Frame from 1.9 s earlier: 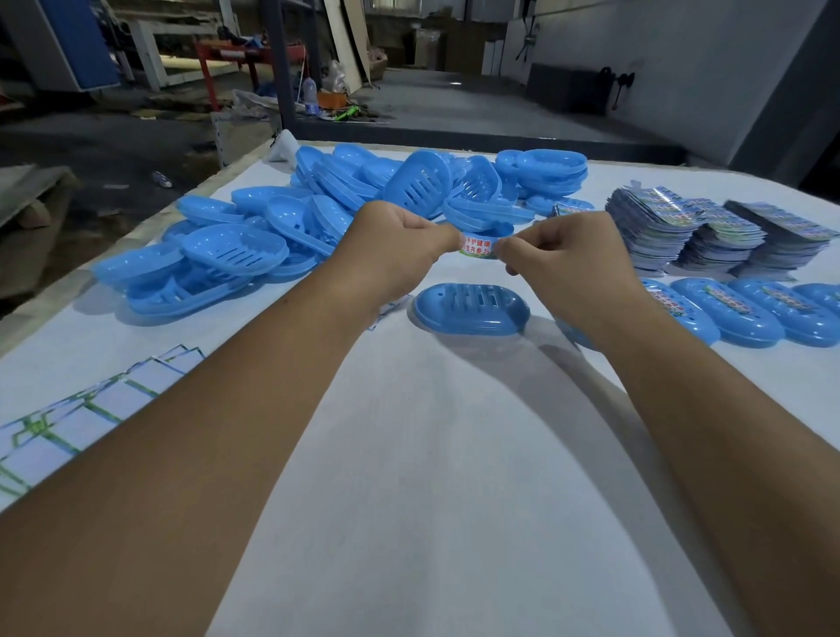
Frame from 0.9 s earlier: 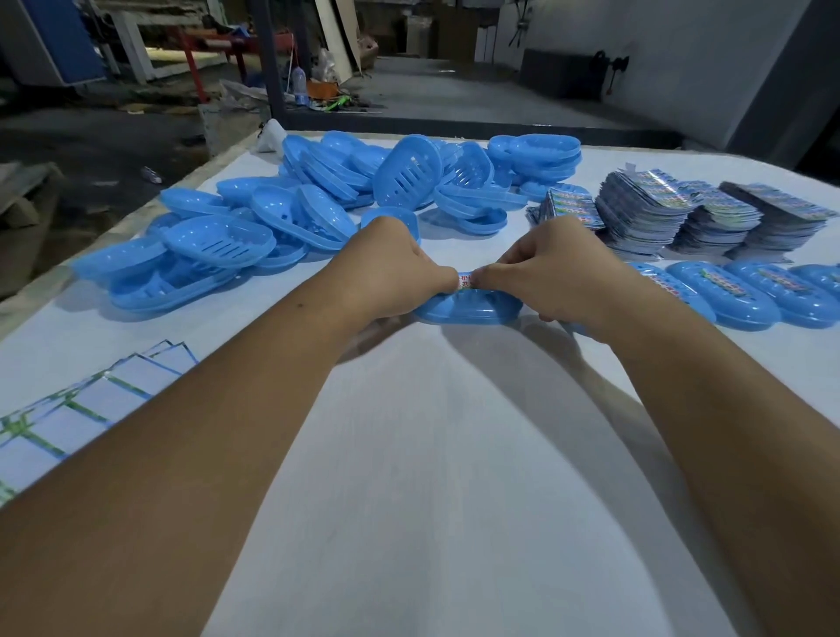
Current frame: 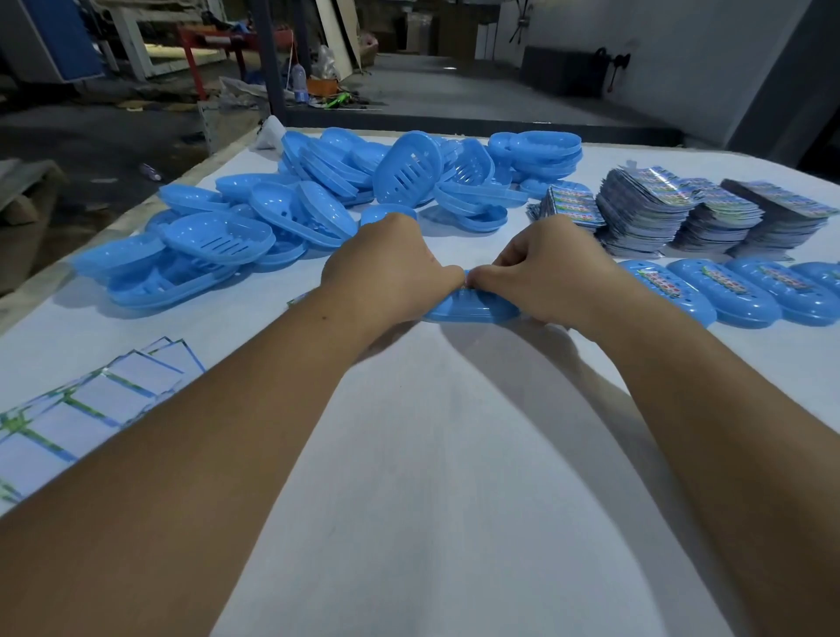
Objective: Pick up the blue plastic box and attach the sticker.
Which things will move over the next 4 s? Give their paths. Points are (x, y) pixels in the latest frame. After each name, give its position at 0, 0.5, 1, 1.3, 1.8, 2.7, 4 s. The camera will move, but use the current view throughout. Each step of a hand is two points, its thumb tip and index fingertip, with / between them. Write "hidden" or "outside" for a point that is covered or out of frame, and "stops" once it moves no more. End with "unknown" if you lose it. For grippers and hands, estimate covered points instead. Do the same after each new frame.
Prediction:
blue plastic soap box: (467, 299) (467, 300) (465, 298) (462, 296) (465, 302) (587, 320) hidden
blue plastic soap box: (286, 215) (286, 215) (286, 215) (286, 215) (286, 215) (286, 215) (260, 215)
left hand: (459, 268)/(427, 269) (458, 255)/(427, 255) (462, 257)/(421, 253) (440, 217)/(403, 251) (434, 211)/(407, 243) (437, 231)/(413, 246) (305, 226)/(316, 195)
right hand: (472, 272)/(506, 295) (477, 265)/(515, 285) (469, 266)/(516, 276) (496, 241)/(520, 271) (435, 304)/(434, 249) (555, 280)/(531, 261) (464, 283)/(455, 286)

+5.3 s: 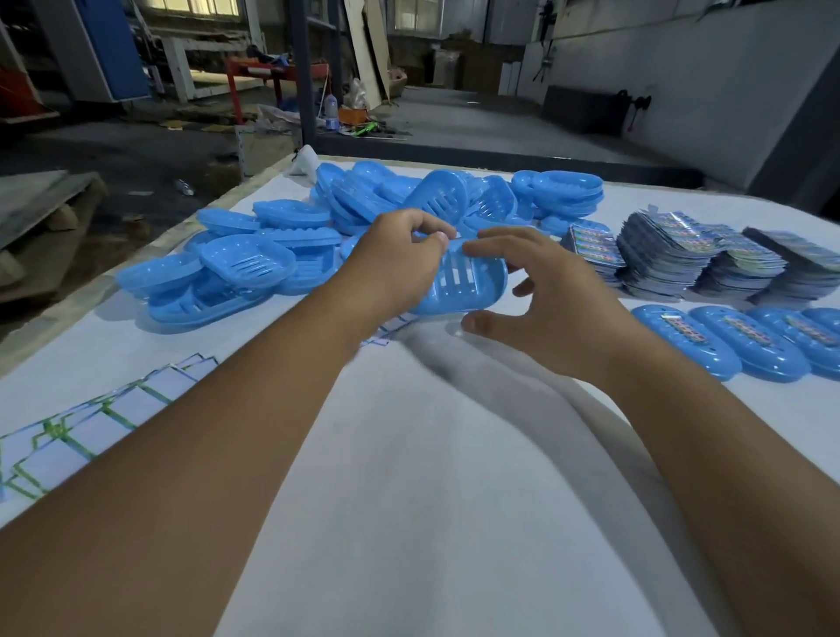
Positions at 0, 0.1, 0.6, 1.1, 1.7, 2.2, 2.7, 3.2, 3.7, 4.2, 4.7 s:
blue plastic soap box: (453, 278) (455, 287) (484, 317) (486, 324) stops
strip of colorful stickers: (596, 246) (596, 246) (596, 246) (596, 246) (602, 241) (608, 229) (530, 208) (474, 273) (490, 285) (506, 295) (508, 301)
small colorful sticker: hidden hidden hidden hidden hidden hidden hidden (464, 236) (482, 247) (490, 255) (489, 261)
left hand: (440, 228)/(456, 234) (441, 239)/(457, 246) (495, 338)/(494, 296) (492, 336)/(491, 299) (493, 336)/(490, 298) (493, 337)/(489, 298) (479, 229)/(484, 281) (464, 242)/(457, 261) (451, 241)/(452, 259) (476, 247)/(480, 259) (478, 252)/(480, 263)
right hand: (462, 324)/(462, 241) (464, 326)/(464, 252) (486, 347)/(492, 300) (594, 277)/(604, 235) (613, 279)/(602, 276) (615, 261)/(607, 261) (542, 214)/(546, 217) (479, 234)/(499, 237) (505, 243)/(535, 237) (487, 249)/(491, 267) (493, 254)/(492, 275)

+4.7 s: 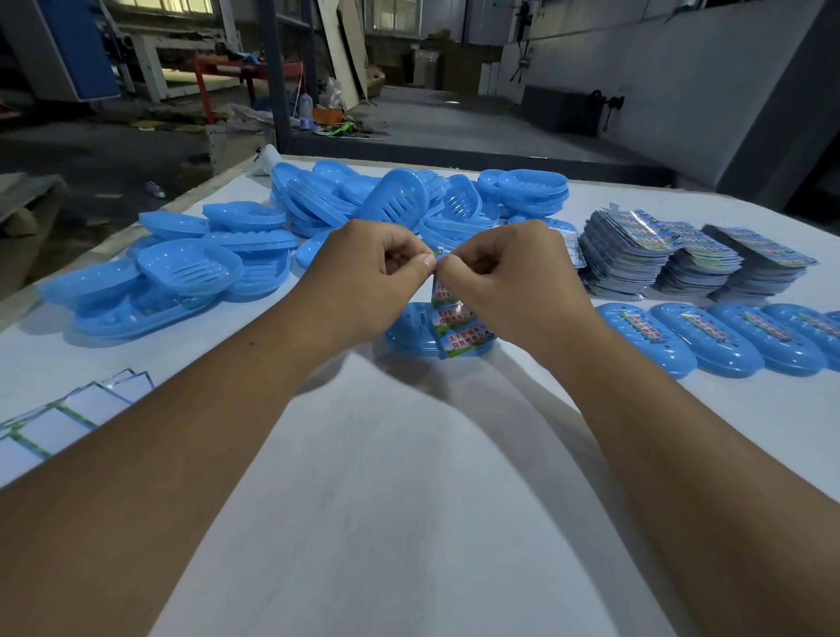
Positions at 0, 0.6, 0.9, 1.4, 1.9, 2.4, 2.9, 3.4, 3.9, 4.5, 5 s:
strip of colorful stickers: (455, 306) (449, 304) (402, 319) (327, 346) (329, 359) stops
small colorful sticker: (442, 264) (449, 262) (452, 267) (445, 284) (439, 282) (434, 276) (437, 268) (440, 271) (440, 310) stops
left hand: (431, 255)/(434, 265) (416, 253)/(417, 272) (378, 262)/(352, 290) (317, 303)/(285, 298) (440, 271)/(432, 285) (439, 266)/(422, 286) (420, 247)/(400, 271) (422, 259)/(395, 279) (441, 303)/(427, 315) (439, 309)/(421, 325) (431, 298)/(403, 312)
right hand: (446, 256)/(447, 278) (448, 254)/(452, 281) (469, 260)/(472, 284) (461, 276)/(465, 298) (449, 275)/(473, 299) (431, 272)/(447, 296) (453, 259)/(469, 295) (469, 263)/(473, 290) (447, 302)/(481, 319) (448, 312)/(473, 325) (454, 296)/(484, 317)

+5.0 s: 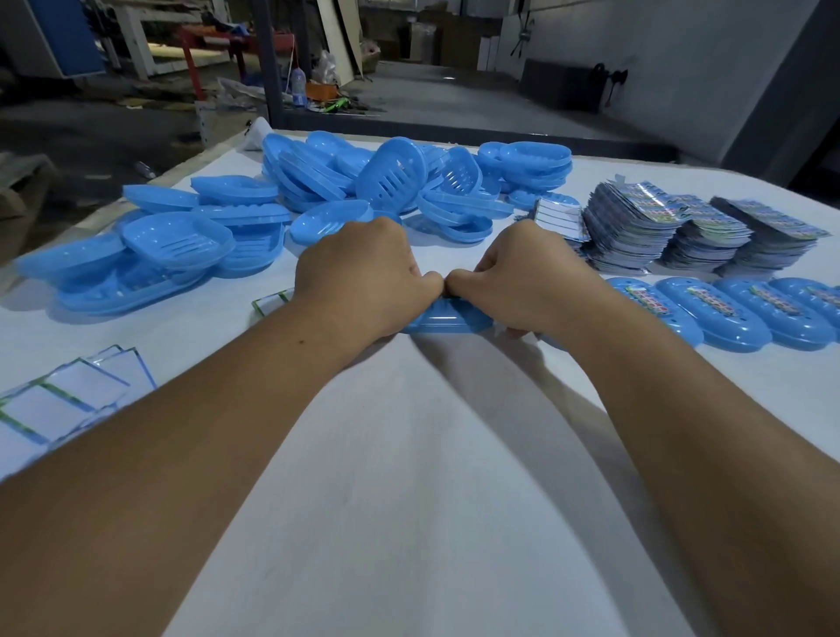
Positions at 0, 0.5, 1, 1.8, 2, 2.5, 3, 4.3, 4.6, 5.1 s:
blue plastic soap box: (442, 309) (442, 309) (436, 303) (506, 316) (535, 321) (561, 325) hidden (548, 320) stops
blue plastic soap box: (329, 221) (329, 221) (329, 221) (329, 221) (329, 221) (329, 221) (326, 216) (447, 232) (439, 285) (431, 299)
strip of colorful stickers: (321, 330) (321, 330) (321, 330) (321, 330) (321, 330) (321, 330) (321, 330) (321, 330) (321, 330) (303, 328)
left hand: (430, 272)/(402, 287) (439, 263)/(405, 268) (412, 221)/(384, 245) (417, 246)/(391, 263) (415, 245)/(390, 264) (388, 247)/(366, 265) (362, 252)/(366, 231) (391, 202)/(392, 244) (367, 239)/(339, 264) (374, 297)/(341, 252)
right hand: (454, 269)/(485, 291) (454, 274)/(493, 292) (473, 238)/(479, 247) (455, 297)/(503, 294) (476, 297)/(494, 256) (498, 287)/(480, 241) (461, 282)/(435, 237) (426, 284)/(461, 202) (426, 327)/(441, 261) (416, 322)/(434, 241)

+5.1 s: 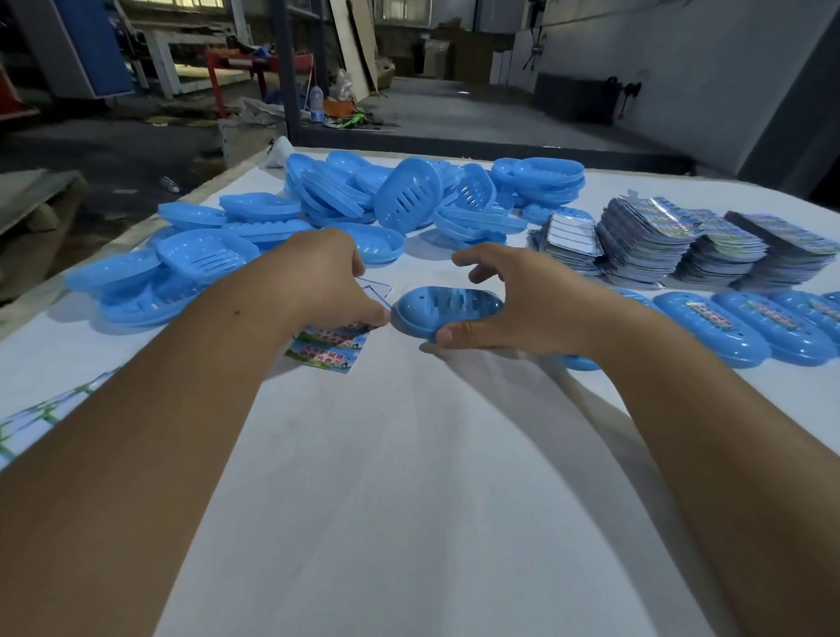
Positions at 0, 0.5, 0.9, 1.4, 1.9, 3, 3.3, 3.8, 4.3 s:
strip of colorful stickers: (329, 341) (410, 267) (460, 248) (463, 250) (465, 252) (454, 262) (411, 280) (383, 289) (383, 286)
small colorful sticker: hidden hidden (459, 237) (462, 237) (461, 238) (460, 246) (463, 252) (458, 261) (460, 262)
left hand: (393, 311)/(361, 267) (412, 219)/(398, 194) (432, 212)/(430, 197) (437, 236)/(417, 218) (447, 239)/(430, 228) (422, 249)/(413, 240) (391, 264)/(389, 262) (360, 271)/(358, 275) (355, 272)/(359, 279)
right hand: (433, 336)/(451, 257) (443, 237)/(457, 214) (482, 225)/(492, 201) (480, 228)/(494, 217) (463, 237)/(464, 257) (479, 238)/(485, 267) (489, 241)/(485, 263) (482, 250)/(479, 275) (489, 254)/(487, 279)

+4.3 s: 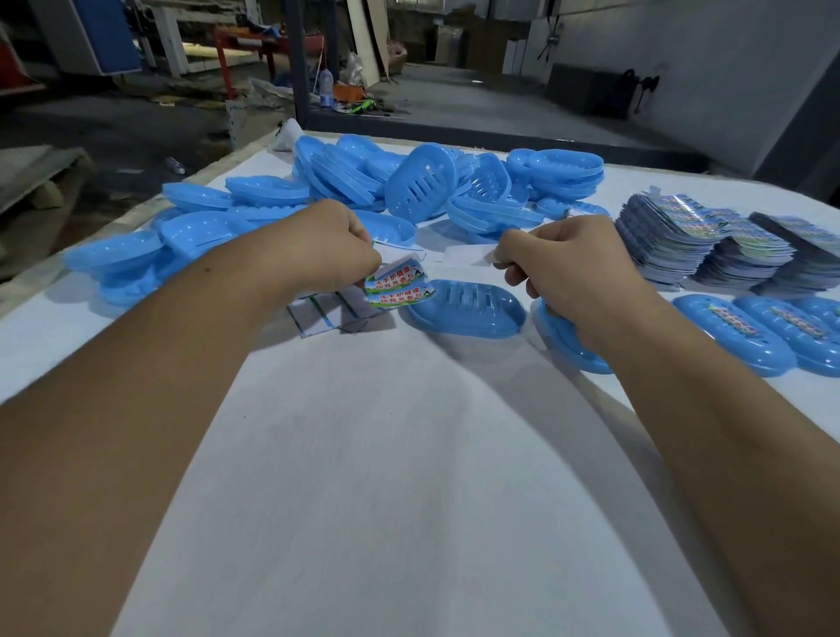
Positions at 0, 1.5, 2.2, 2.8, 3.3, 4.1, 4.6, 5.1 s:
strip of colorful stickers: (392, 277) (408, 243) (401, 251) (400, 263) (393, 269) (391, 230) (381, 199) (371, 204)
small colorful sticker: (474, 255) (467, 252) (459, 261) (456, 269) (488, 243) (466, 246) stops
left hand: (364, 261)/(368, 269) (424, 268)/(410, 267) (438, 278)/(423, 260) (430, 294)/(417, 279) (420, 305)/(411, 278) (417, 243)/(432, 242) (366, 178)/(437, 235) (359, 190)/(430, 223)
right hand: (505, 248)/(502, 275) (502, 246)/(504, 274) (494, 256)/(499, 282) (484, 257)/(492, 280) (532, 238)/(538, 263) (506, 244)/(513, 270) (497, 243)/(508, 273) (495, 243)/(508, 272)

